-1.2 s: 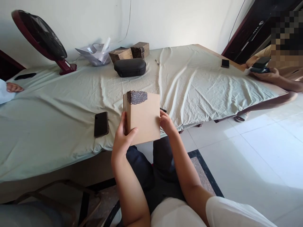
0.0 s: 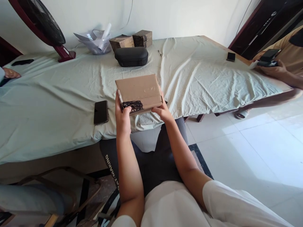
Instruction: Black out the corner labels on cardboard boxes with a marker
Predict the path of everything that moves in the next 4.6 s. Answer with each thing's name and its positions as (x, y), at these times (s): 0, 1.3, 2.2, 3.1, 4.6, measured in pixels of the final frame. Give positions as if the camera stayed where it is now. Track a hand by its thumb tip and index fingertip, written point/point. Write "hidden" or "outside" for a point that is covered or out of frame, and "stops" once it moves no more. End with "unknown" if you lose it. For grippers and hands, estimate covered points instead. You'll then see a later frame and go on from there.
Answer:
cardboard box with blacked-out corner: (139, 95) (134, 82) (124, 82) (134, 87) (135, 87)
black marker pen: (166, 102) (166, 102) (158, 97) (165, 90) (140, 76)
left hand: (131, 108)/(121, 88) (118, 76)/(122, 75) (120, 94)/(122, 94) (129, 96)/(126, 89) (127, 94)/(127, 86)
right hand: (151, 111)/(153, 83) (144, 101)/(149, 79) (153, 98)/(151, 97) (163, 88)/(158, 86) (136, 76)/(136, 76)

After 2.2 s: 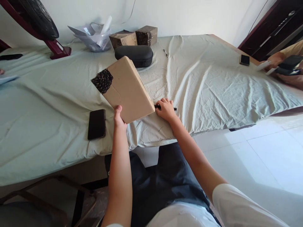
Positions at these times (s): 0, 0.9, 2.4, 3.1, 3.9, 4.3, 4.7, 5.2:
cardboard box with blacked-out corner: (124, 90) (137, 96) (138, 97) (138, 96) (138, 96) (129, 94) stops
black marker pen: (165, 108) (176, 103) (153, 92) (148, 94) (173, 101) (170, 108) (163, 105) (163, 106)
left hand: (119, 104)/(122, 102) (131, 108)/(127, 98) (128, 106)/(128, 95) (127, 106)/(130, 96) (127, 108)/(126, 96) (123, 108)/(116, 95) (121, 107)/(117, 96) (121, 107)/(118, 96)
right hand: (157, 107)/(156, 105) (171, 98)/(165, 95) (140, 85)/(140, 85) (140, 89)/(138, 87) (172, 97)/(167, 92) (169, 110)/(166, 106) (165, 107)/(160, 104) (153, 104)/(153, 103)

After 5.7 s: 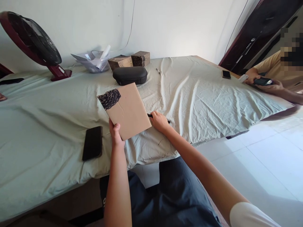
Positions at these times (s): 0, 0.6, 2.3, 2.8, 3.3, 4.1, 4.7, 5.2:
black marker pen: (159, 118) (159, 118) (164, 121) stops
black smartphone: (92, 143) (92, 143) (92, 143) (94, 140) (98, 133) (112, 115) (99, 135) (95, 150)
left hand: (119, 123)/(116, 114) (118, 123)/(116, 115) (119, 124)/(122, 113) (105, 134)/(86, 136) unknown
right hand: (151, 118)/(150, 116) (152, 118)/(150, 117) (147, 131)/(146, 107) (146, 130)/(146, 104) (146, 129)/(146, 106) (145, 130)/(145, 106) (145, 130)/(145, 106) (151, 126)/(140, 114)

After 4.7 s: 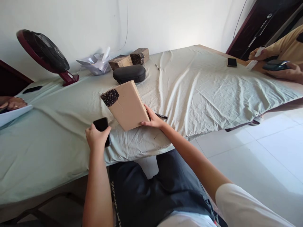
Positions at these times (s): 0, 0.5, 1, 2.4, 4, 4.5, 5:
cardboard box with blacked-out corner: (126, 105) (126, 107) (107, 108) (121, 113) (133, 124) (137, 126) (145, 122)
black smartphone: (101, 131) (99, 140) stops
right hand: (141, 126)/(142, 104) (145, 121)/(138, 111) unknown

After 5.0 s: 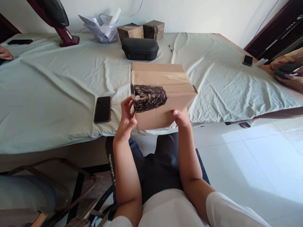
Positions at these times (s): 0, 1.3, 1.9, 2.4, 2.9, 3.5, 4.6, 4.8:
cardboard box with blacked-out corner: (160, 95) (135, 102) (142, 104) (141, 101) (141, 100) (140, 99) (136, 96) (133, 95)
black marker pen: hidden (169, 97) (156, 86) (154, 95) (152, 97) (150, 99) (173, 93) (169, 98)
left hand: (136, 120)/(135, 100) (129, 110)/(116, 100) (136, 107)/(125, 100) (136, 108)/(126, 100) (135, 108)/(125, 100) (135, 107)/(125, 99) (138, 117)/(115, 97) (138, 120)/(113, 99)
right hand: (169, 113)/(162, 96) (167, 98)/(164, 93) (144, 81)/(142, 77) (142, 93)/(143, 90) unknown

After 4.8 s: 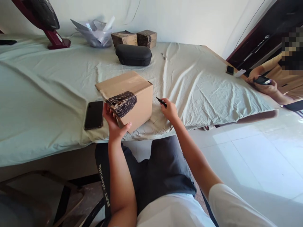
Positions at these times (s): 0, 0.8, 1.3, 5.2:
cardboard box with blacked-out corner: (127, 100) (121, 103) (120, 102) (124, 91)
black marker pen: (163, 103) (151, 100) (150, 98) (155, 101)
black smartphone: (94, 115) (94, 115) (94, 115) (90, 110)
left hand: (132, 125)/(106, 104) (123, 124)/(103, 107) (123, 123)/(102, 106) (100, 106)/(88, 105)
right hand: (162, 106)/(160, 101) (149, 100)/(150, 98) (147, 98)/(148, 96) (135, 113)/(144, 90)

